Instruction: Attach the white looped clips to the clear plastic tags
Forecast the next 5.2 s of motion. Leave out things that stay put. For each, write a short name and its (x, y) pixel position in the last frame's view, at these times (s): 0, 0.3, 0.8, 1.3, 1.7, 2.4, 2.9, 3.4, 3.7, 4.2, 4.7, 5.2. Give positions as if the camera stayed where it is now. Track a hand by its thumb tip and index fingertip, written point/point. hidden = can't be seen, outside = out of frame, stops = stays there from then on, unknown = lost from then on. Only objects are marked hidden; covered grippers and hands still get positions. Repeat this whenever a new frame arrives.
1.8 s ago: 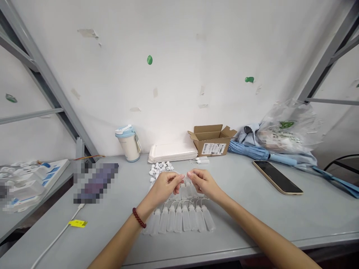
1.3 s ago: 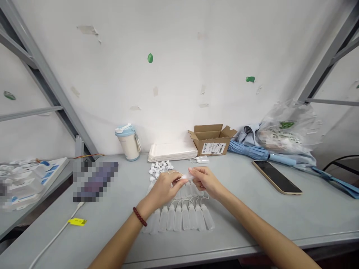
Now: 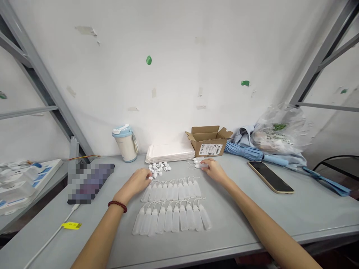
clear plastic dropper bottle: (197, 189) (197, 189) (197, 189) (200, 187) (194, 172) (193, 169) (194, 170) (193, 170) (189, 173) (184, 180) stops
small white looped cap: (151, 178) (150, 176) (156, 173) (169, 175) (172, 203) (174, 202) (174, 202) (175, 197) (175, 184) (175, 182) (177, 181) (177, 178)
left hand: (147, 179)/(151, 179) (147, 178)/(151, 176) (156, 173)/(157, 171) (171, 175)/(169, 175) (172, 176)/(172, 175) (172, 203)/(175, 204) (170, 205)/(173, 209) (173, 200)/(174, 201) (176, 184)/(174, 187) (176, 181)/(173, 183) (180, 179)/(175, 181) (180, 177)/(179, 181)
right hand: (204, 168)/(200, 164) (205, 166)/(202, 162) (199, 181)/(204, 187) (200, 185)/(206, 189) (194, 174)/(199, 179) (193, 172)/(197, 176) (193, 172)/(198, 175) (193, 171)/(197, 175) (188, 175)/(190, 174) (182, 181)/(185, 179) (182, 181)/(182, 179) (182, 180)/(182, 176)

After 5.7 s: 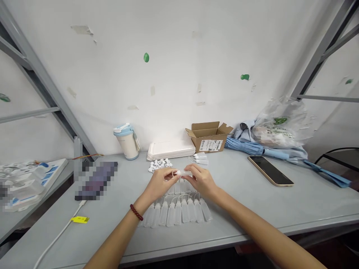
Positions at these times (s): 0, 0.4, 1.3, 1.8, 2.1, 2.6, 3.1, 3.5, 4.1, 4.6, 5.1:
clear plastic dropper bottle: (186, 173) (185, 173) (186, 174) (188, 176) (188, 174) (190, 175) (199, 158) (204, 161) (207, 164) (206, 165) (203, 163)
small white looped cap: (178, 173) (178, 173) (178, 174) (180, 177) (181, 176) (182, 177) (194, 157) (198, 160) (202, 164) (200, 165) (199, 163)
left hand: (181, 174)/(180, 179) (181, 173)/(179, 182) (181, 175)/(181, 177) (181, 175)/(180, 186) (183, 177)/(183, 186) (185, 177)/(180, 188) (166, 166)/(167, 163) (160, 169)/(163, 167) stops
right hand: (183, 175)/(184, 172) (183, 175)/(184, 172) (183, 177)/(184, 174) (181, 179)/(185, 179) (183, 173)/(188, 178) (185, 170)/(190, 176) (198, 157)/(199, 159) (203, 163)/(203, 160) (206, 167)/(205, 165) (205, 167)/(200, 165) (203, 164)/(199, 161)

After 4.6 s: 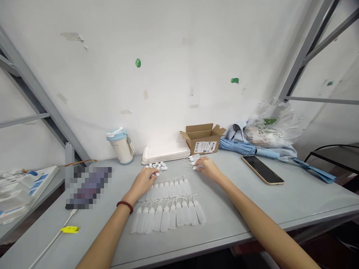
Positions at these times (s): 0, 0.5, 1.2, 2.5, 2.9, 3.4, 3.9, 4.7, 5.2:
clear plastic dropper bottle: (199, 167) (197, 165) (190, 164) stops
clear plastic dropper bottle: (187, 187) (187, 187) (188, 187) (183, 173) (179, 175) stops
small white looped cap: (195, 167) (193, 165) hidden hidden (185, 164) stops
small white looped cap: (157, 174) (157, 174) (156, 171) (169, 174) (171, 173) stops
left hand: (156, 175)/(160, 173) (155, 175)/(159, 172) (157, 172)/(161, 168) (170, 175)/(170, 174) (171, 174)/(172, 172) (172, 173)/(172, 174) (172, 178)/(172, 174) (171, 173)/(169, 175) (172, 173)/(171, 186)
right hand: (200, 169)/(195, 168) (198, 166)/(194, 163) (190, 183)/(196, 185) (181, 174)/(185, 175) (178, 178)/(180, 176) (177, 180)/(174, 174) stops

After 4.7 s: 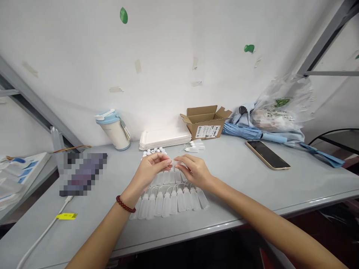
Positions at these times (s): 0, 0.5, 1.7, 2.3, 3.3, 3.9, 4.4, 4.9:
clear plastic dropper bottle: (177, 163) (178, 162) (177, 164) (177, 162) (190, 148) (191, 151) (191, 154) (191, 156)
small white looped cap: (171, 162) (173, 162) (172, 164) (171, 162) (186, 147) (187, 151) (186, 153) (186, 156)
left hand: (172, 159)/(169, 161) (173, 159)/(172, 172) (173, 160)/(172, 175) (173, 158)/(173, 172) (169, 156)/(166, 164) stops
right hand: (177, 165)/(174, 162) (179, 164)/(175, 161) (178, 167)/(174, 162) (180, 162)/(174, 160) (191, 149)/(187, 144) (193, 153)/(187, 149) (192, 156)/(188, 155) (191, 159)/(191, 155)

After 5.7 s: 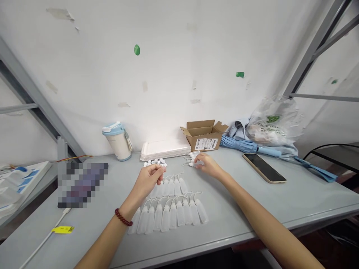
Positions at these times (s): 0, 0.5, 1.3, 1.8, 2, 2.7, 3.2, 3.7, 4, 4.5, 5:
clear plastic dropper bottle: (195, 165) (197, 166) (200, 166) (207, 164) (207, 165) stops
clear plastic dropper bottle: (183, 186) (183, 186) (183, 186) (183, 186) (183, 186) (183, 186) (183, 186) (183, 186) (184, 186) (185, 183) (187, 171)
small white looped cap: (191, 164) (191, 165) (194, 166) (198, 164) stops
left hand: (166, 167)/(165, 174) (166, 167)/(164, 174) (166, 167)/(164, 174) (166, 167)/(164, 174) (166, 167)/(163, 174) (157, 163)/(155, 169) (150, 172)/(153, 173) (151, 171)/(155, 170) (153, 169)/(157, 167) (154, 171)/(157, 173) (157, 167)/(158, 167)
right hand: (197, 166)/(195, 164) (195, 168)/(195, 165) (198, 168)/(198, 162) (200, 167)/(199, 163) (197, 169)/(195, 161) (196, 169)/(193, 161) (185, 181)/(185, 182) (183, 187)/(181, 186) (184, 187)/(182, 189) (185, 182)/(183, 184) (185, 174)/(181, 173)

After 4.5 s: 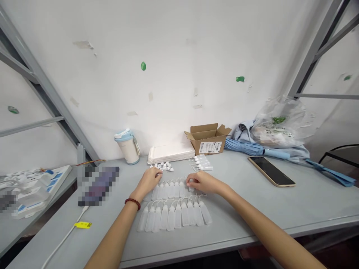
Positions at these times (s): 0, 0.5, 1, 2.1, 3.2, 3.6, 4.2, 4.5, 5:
clear plastic dropper bottle: (190, 186) (191, 174) (181, 175) (184, 176) (183, 177) (183, 175) (184, 175) (185, 176) (184, 180)
small white looped cap: (161, 172) (163, 169) (173, 172) (177, 175) (176, 176) (177, 175) (179, 175) (179, 176) (179, 181)
left hand: (160, 174)/(164, 176) (163, 170)/(164, 170) (173, 170)/(174, 170) (178, 172)/(178, 179) (181, 176)/(180, 181) (179, 173)/(179, 184) (180, 176)/(181, 184) (180, 173)/(180, 186) (182, 182)/(173, 193)
right hand: (190, 184)/(188, 187) (189, 177)/(186, 176) (184, 183)/(179, 183) (184, 176)/(185, 174) (184, 173)/(186, 174) (185, 174)/(187, 172) (187, 171)/(191, 173) (185, 175)/(188, 173) (185, 174)/(191, 175)

